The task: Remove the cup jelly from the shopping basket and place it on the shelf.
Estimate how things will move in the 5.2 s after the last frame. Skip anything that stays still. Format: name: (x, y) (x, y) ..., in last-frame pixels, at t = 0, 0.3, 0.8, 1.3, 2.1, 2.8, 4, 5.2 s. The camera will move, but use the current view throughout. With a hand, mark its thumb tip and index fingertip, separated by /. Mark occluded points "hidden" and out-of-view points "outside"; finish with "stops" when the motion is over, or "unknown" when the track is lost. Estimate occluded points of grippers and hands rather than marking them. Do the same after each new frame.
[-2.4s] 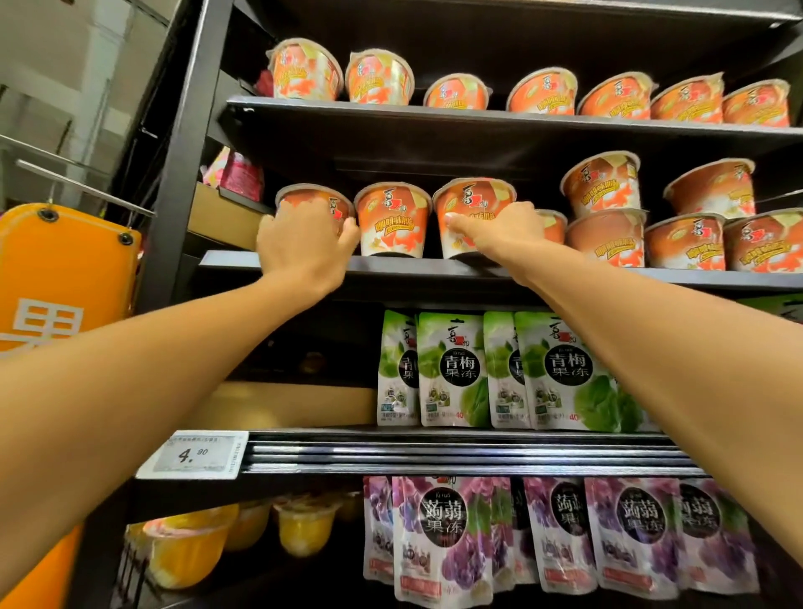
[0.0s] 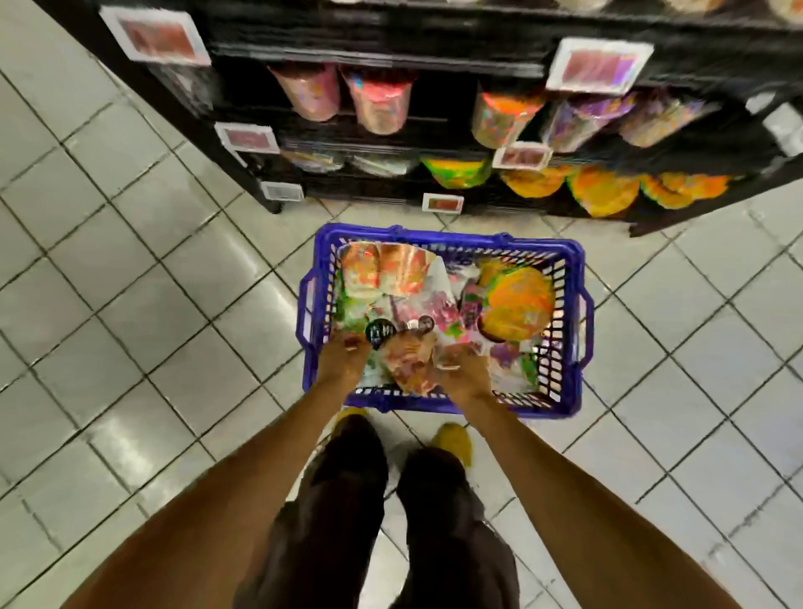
orange jelly cup: (409, 358) (409, 354) (493, 319) hidden hidden hidden hidden hidden
left hand: (366, 349)/(365, 345) (416, 287)/(384, 260) (423, 270)/(397, 261) unknown
right hand: (430, 372)/(437, 359) (389, 381)/(423, 350) (472, 332)/(481, 323) unknown

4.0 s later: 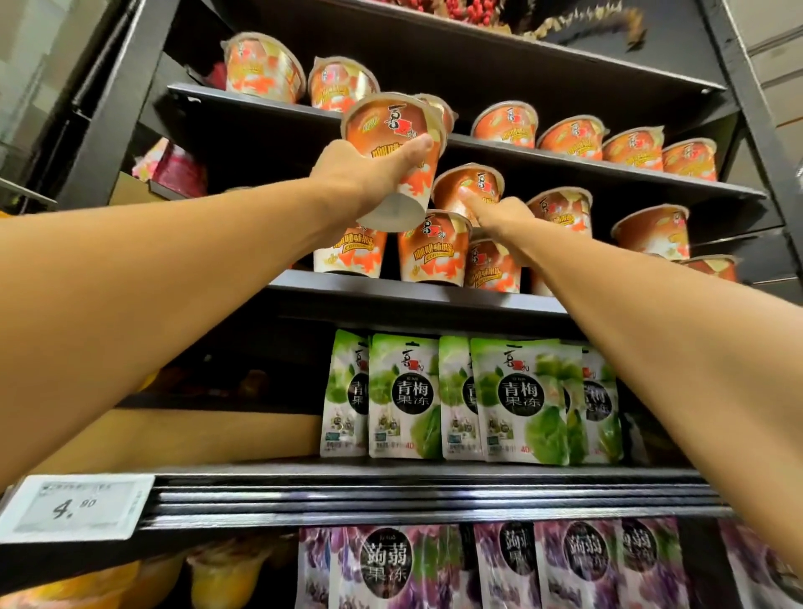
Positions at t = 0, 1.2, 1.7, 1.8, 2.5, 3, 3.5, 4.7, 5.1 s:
orange jelly cup: (394, 159) (404, 152) (397, 175) (395, 176) hidden hidden hidden hidden hidden
left hand: (432, 133)/(372, 158) (382, 154)/(362, 140) (377, 195)/(362, 204) (370, 192)/(361, 205) (391, 378)/(402, 404) unknown
right hand: (461, 188)/(491, 216) (394, 121)/(433, 146) (386, 160)/(424, 180) (389, 166)/(427, 183) (496, 370)/(470, 387) unknown

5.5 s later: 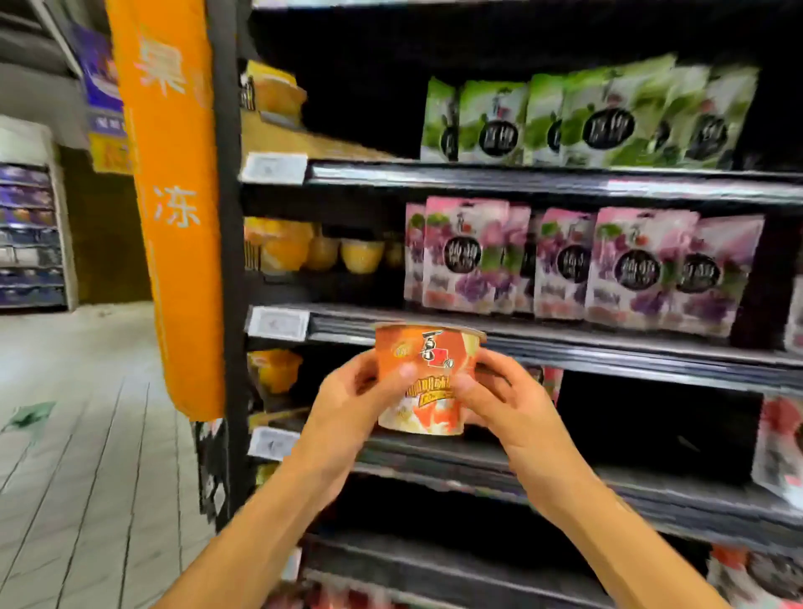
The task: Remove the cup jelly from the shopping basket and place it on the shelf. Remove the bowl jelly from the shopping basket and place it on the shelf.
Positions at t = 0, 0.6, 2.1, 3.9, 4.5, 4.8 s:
orange jelly cup: (427, 378) outside outside hidden hidden hidden
left hand: (421, 372)/(417, 353) outside outside outside outside outside
right hand: (450, 381)/(455, 352) outside outside outside outside outside

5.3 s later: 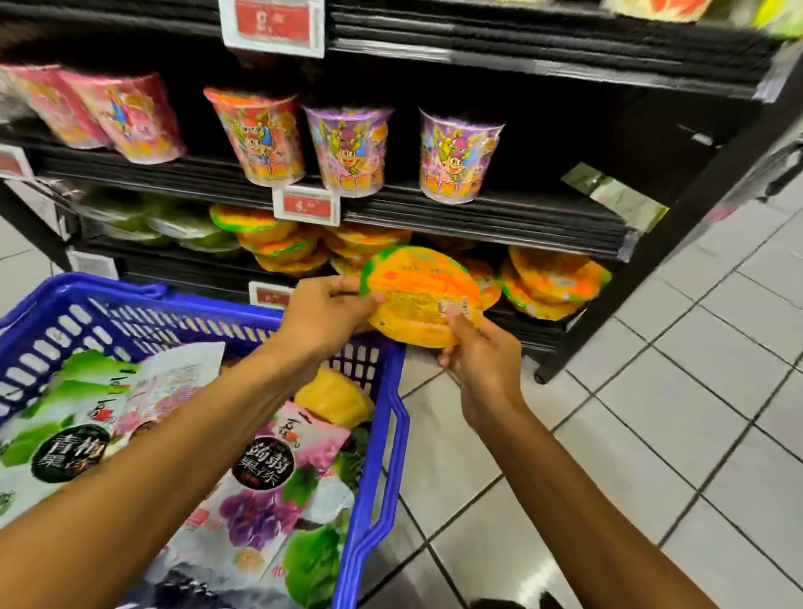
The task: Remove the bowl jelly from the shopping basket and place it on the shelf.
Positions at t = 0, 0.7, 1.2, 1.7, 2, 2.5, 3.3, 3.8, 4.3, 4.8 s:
orange jelly bowl with green-edged lid: (420, 296) (465, 279) (465, 269) stops
orange jelly bowl with green-edged lid: (333, 397) (333, 397) (333, 397) (333, 397) (331, 393) (312, 403) (337, 407) (293, 387) (381, 287) (468, 269)
left hand: (378, 300)/(383, 300) (431, 283)/(421, 285) (435, 282)/(424, 283) (374, 267)/(363, 295) (313, 377)/(313, 386) (304, 368)/(299, 381) (336, 353)/(312, 397) (252, 370)/(266, 365) (348, 281)/(357, 272) (437, 274)/(432, 264)
right hand: (449, 309)/(439, 314) (482, 293)/(478, 298) (485, 287)/(485, 294) (396, 299)/(402, 301) (347, 368)/(344, 360) (313, 391)/(312, 385) (344, 353)/(340, 344) (331, 336)/(331, 334) (428, 280)/(416, 287) (511, 270)/(495, 272)

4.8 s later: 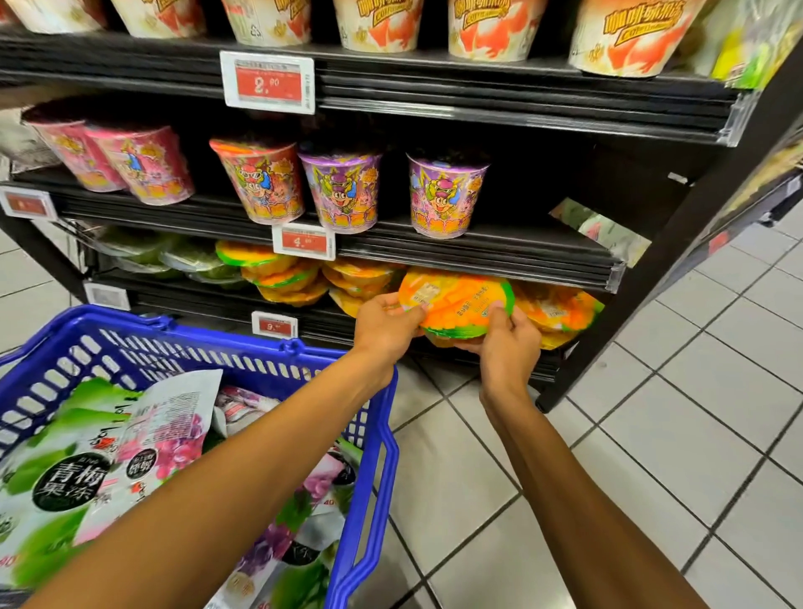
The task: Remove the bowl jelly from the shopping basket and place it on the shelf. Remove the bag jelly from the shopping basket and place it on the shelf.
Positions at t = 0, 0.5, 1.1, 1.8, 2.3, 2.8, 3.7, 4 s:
green plum jelly bag: (65, 482) (65, 482) (65, 482) (65, 482) (69, 473) outside hidden hidden
pink grape jelly bag: (291, 509) (291, 509) (291, 509) (291, 509) (249, 501) (212, 462) hidden hidden
left hand: (426, 308)/(421, 299) (426, 314)/(425, 281) (243, 355)/(253, 342) outside (47, 515)/(25, 514) outside unknown
right hand: (499, 303)/(483, 305) (499, 297)/(490, 295) (308, 387)/(298, 390) (246, 553)/(220, 572) (204, 517)/(224, 521) (130, 496)/(198, 476) unknown

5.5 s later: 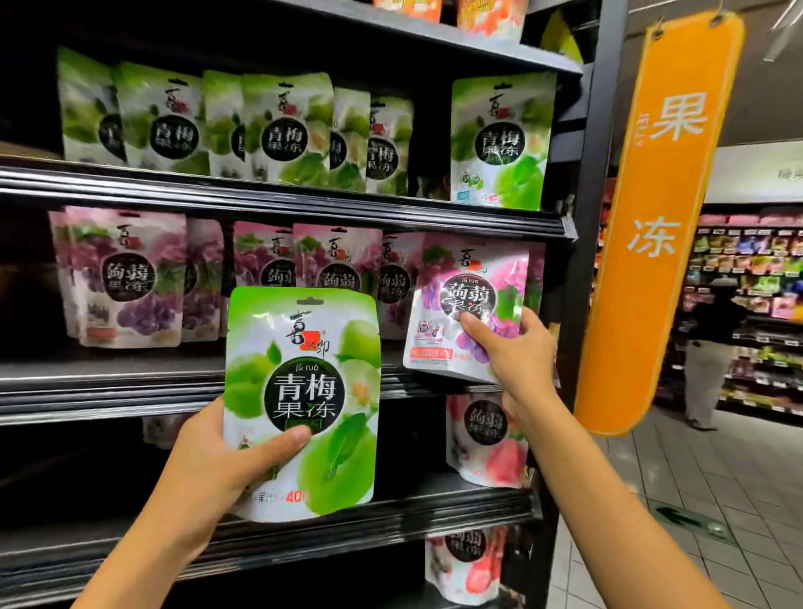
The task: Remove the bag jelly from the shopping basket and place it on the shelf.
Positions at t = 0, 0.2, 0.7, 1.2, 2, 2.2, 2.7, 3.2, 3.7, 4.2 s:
green plum jelly bag: (302, 402) (303, 407) (297, 411) (309, 416) (367, 325) (403, 271) (446, 130) (448, 131) (442, 133) (461, 137)
pink grape jelly bag: (467, 305) (460, 300) (458, 298) stops
left hand: (303, 443)/(293, 406) (304, 450)/(293, 409) (301, 456)/(292, 415) (310, 457)/(299, 415) (374, 362)/(362, 330) (402, 292)/(397, 276) (458, 184)/(458, 145) (462, 222)/(463, 168) (464, 216)/(457, 182) (481, 217)/(476, 186)
right hand: (462, 316)/(482, 313) (452, 308)/(485, 303) (472, 345)/(487, 335) (464, 342)/(479, 340) (449, 305)/(436, 311) (439, 297)/(443, 274) (464, 136)/(484, 130) (472, 138)/(483, 128) (469, 173)/(480, 163) (497, 175)/(510, 169)

